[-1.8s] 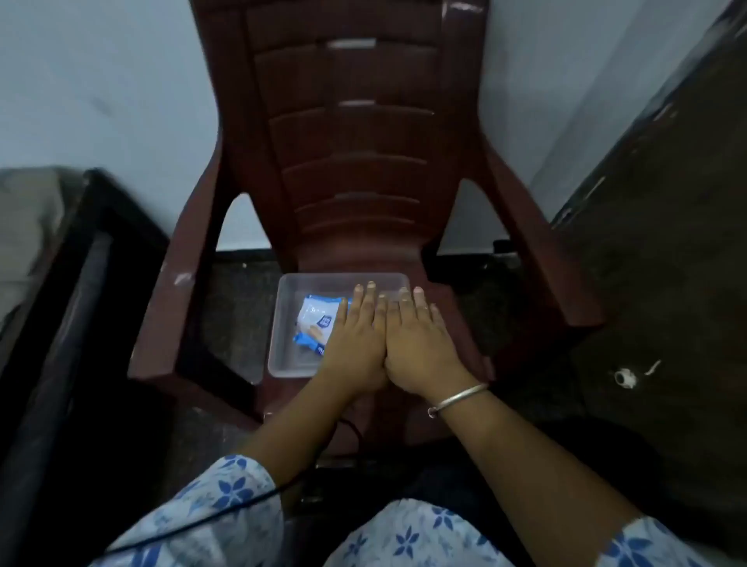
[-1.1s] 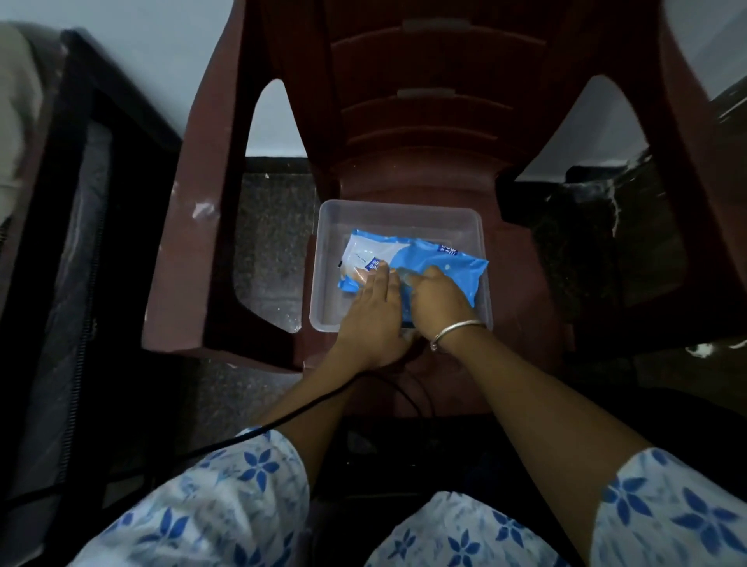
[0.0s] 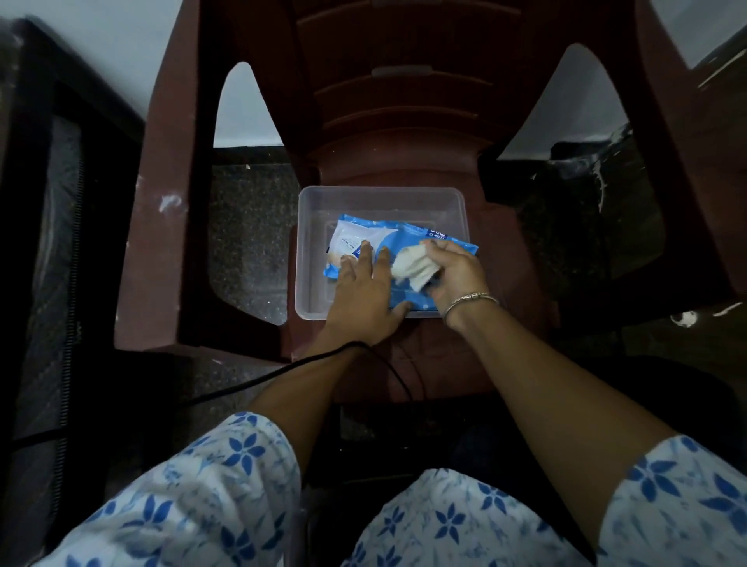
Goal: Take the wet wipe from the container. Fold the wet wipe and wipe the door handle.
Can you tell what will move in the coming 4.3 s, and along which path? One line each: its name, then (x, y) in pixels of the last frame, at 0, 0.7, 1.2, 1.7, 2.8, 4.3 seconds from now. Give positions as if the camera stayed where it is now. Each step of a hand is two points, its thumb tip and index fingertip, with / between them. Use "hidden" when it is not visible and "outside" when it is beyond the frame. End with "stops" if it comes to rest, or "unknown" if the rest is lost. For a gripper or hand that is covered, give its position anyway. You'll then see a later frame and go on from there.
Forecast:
white wet wipe: (414, 265) (521, 274) outside hidden hidden hidden
left hand: (409, 299)/(380, 244) (508, 230)/(518, 233) outside unknown
right hand: (421, 248)/(420, 243) (527, 264)/(525, 221) outside unknown

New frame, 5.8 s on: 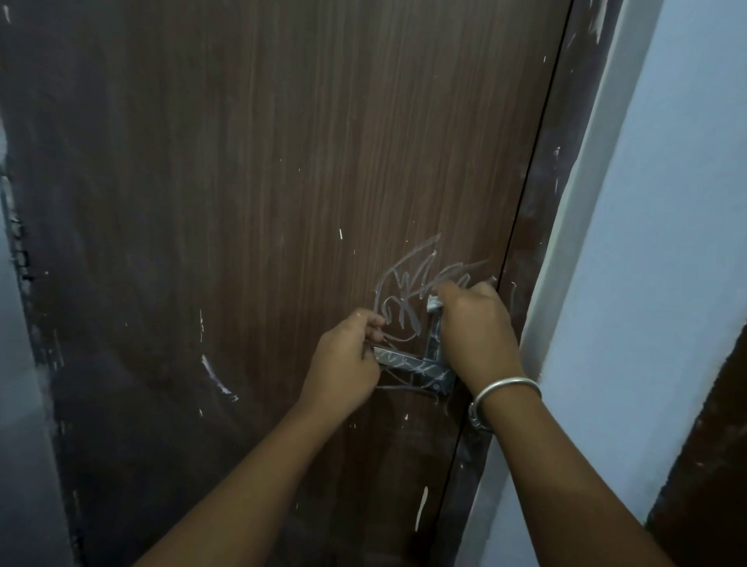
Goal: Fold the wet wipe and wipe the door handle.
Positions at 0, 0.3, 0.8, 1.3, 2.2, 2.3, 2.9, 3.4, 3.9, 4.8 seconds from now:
white wet wipe: (434, 304) (450, 302) (442, 302) (433, 308) (473, 350) (468, 378) (461, 390) (439, 402) (409, 392) (407, 380)
left hand: (364, 351)/(389, 326) (362, 353)/(385, 320) (368, 354)/(381, 312) (379, 363)/(392, 312) (378, 373)/(388, 315) (379, 373)/(394, 319) (374, 396)/(404, 348) (349, 405)/(372, 353) (348, 416)/(364, 379) (414, 387)/(407, 377)
right hand: (454, 312)/(441, 298) (475, 310)/(457, 295) (463, 309)/(450, 297) (451, 313)/(440, 298) (473, 360)/(475, 339) (466, 386)/(468, 364) (466, 397)/(466, 377) (429, 400)/(444, 392) (402, 394)/(412, 388) (438, 412)/(448, 391)

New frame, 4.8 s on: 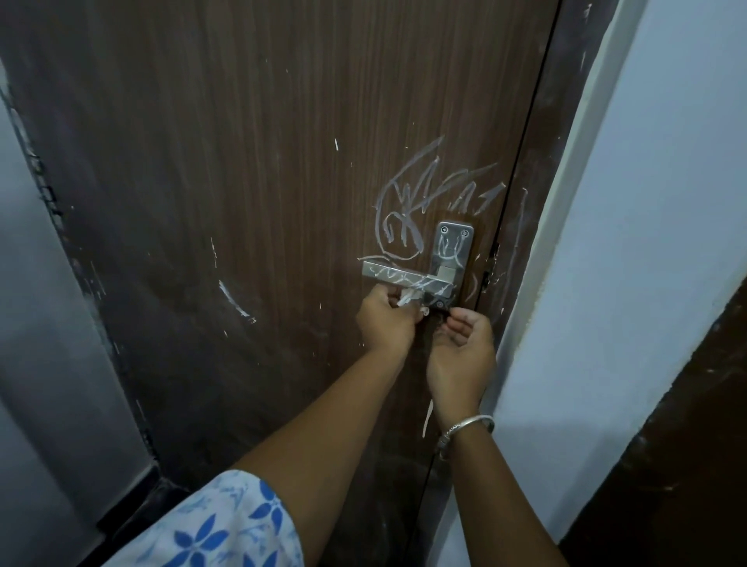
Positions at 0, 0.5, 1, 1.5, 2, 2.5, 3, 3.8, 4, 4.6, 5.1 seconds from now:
white wet wipe: (411, 298) (419, 305) (417, 305) (416, 297) (423, 264) (426, 238) (444, 212) (458, 230) (430, 228) (469, 231) (461, 239)
left hand: (418, 306)/(410, 296) (425, 316)/(421, 295) (410, 325)/(418, 293) (359, 243)/(412, 284) (370, 205)/(418, 270) (398, 171)/(428, 241) (405, 147)/(445, 214) (373, 242)/(381, 234) (370, 252)/(381, 237) (359, 258)/(380, 241) (371, 262)/(389, 248)
right hand: (440, 328)/(451, 308) (435, 329)/(453, 309) (436, 330)/(455, 310) (446, 317)/(462, 300) (449, 301)/(465, 285) (450, 292)/(468, 275) (438, 234)/(468, 193) (459, 231)/(460, 217) (444, 244)/(442, 236) (469, 229)/(468, 223) (471, 250)/(468, 246)

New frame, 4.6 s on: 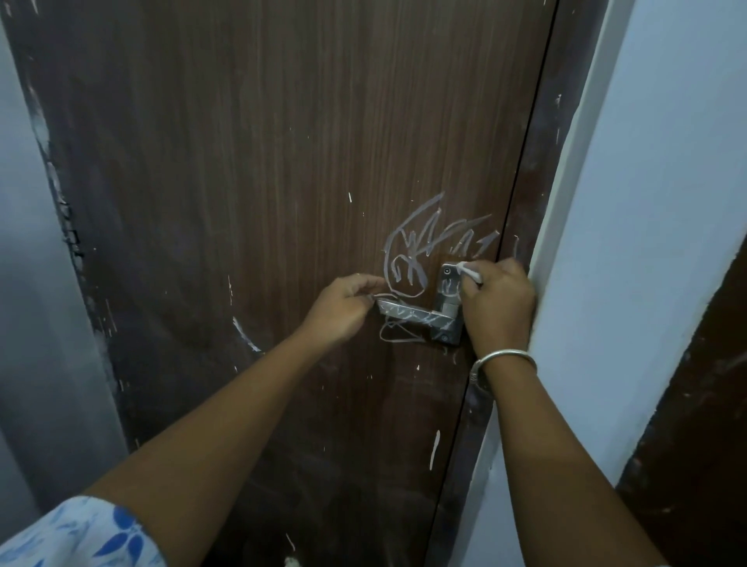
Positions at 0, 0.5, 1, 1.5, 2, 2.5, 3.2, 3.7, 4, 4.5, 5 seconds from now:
white wet wipe: (468, 272) (462, 279) (435, 286) (440, 293) (445, 300) (468, 327) (466, 317) (455, 340) (448, 339) (431, 336) (428, 335)
left hand: (370, 296)/(389, 281) (382, 300)/(399, 288) (377, 306)/(391, 285) (373, 296)/(379, 270) (362, 300)/(368, 272) (363, 317)/(370, 286) (362, 332)/(363, 295) (363, 337)/(364, 299) (354, 338)/(353, 301) (352, 349)/(352, 312) (363, 358)/(362, 322)
right hand: (469, 271)/(467, 265) (471, 288)/(468, 285) (447, 287)/(439, 280) (441, 302)/(436, 293) (466, 292)/(459, 286) (471, 336)/(466, 313) (471, 322)/(470, 304) (460, 343)/(460, 327) (445, 335)/(447, 332) (431, 333)/(432, 338) (429, 327)/(436, 336)

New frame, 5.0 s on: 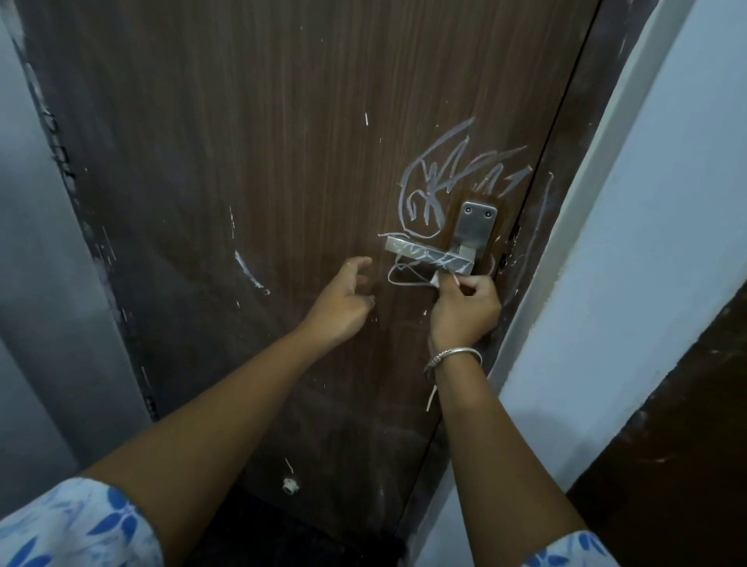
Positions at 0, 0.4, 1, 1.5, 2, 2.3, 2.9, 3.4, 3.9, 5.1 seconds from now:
white wet wipe: (441, 278) (444, 282) (435, 278) (442, 287) (448, 255) (447, 247) (447, 246) (450, 238) (455, 283) (450, 243)
left hand: (371, 297)/(371, 261) (378, 299)/(381, 262) (386, 304)/(386, 266) (384, 313)/(390, 280) (439, 297)/(453, 269) (444, 300)/(457, 265) (434, 308)/(441, 268) (436, 300)/(444, 264) (453, 306)/(455, 272) (444, 276)/(455, 262)
right hand: (443, 270)/(450, 279) (446, 271)/(454, 278) (438, 270)/(437, 287) (437, 284)/(442, 295) (444, 276)/(470, 272) (450, 282)/(474, 276) (472, 282)/(500, 270) (470, 283)/(498, 268) (454, 285)/(459, 274) (457, 298)/(469, 283)

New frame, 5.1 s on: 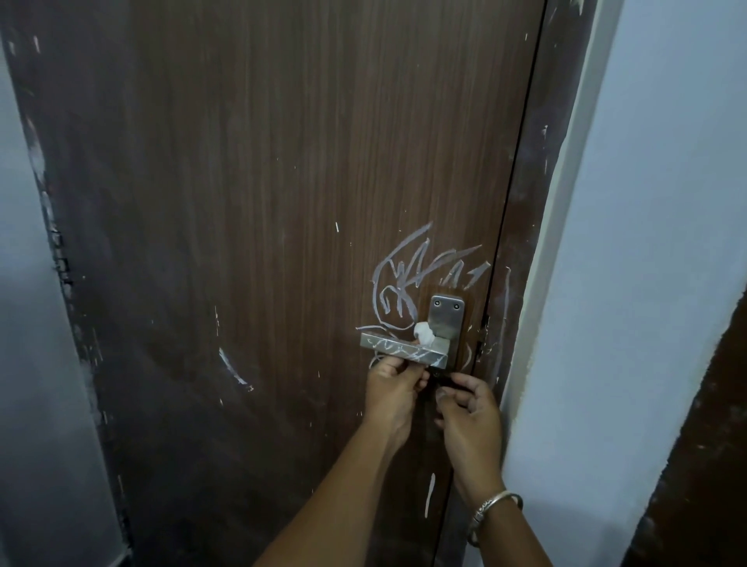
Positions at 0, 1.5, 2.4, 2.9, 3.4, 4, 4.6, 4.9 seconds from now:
white wet wipe: (425, 334) (422, 340) (449, 375) (459, 351) (457, 360) (456, 361) (457, 359) (459, 353)
left hand: (423, 367)/(431, 355) (426, 373)/(436, 367) (444, 397)/(459, 386) (379, 382)/(379, 354) (368, 382)/(364, 350) (367, 386)/(364, 352) (367, 392)/(363, 355) (368, 394)/(366, 358)
right hand: (438, 390)/(448, 374) (433, 395)/(444, 376) (445, 375)/(448, 371) (462, 355)/(456, 337) (459, 360)/(457, 344) (457, 363)/(457, 344) stops

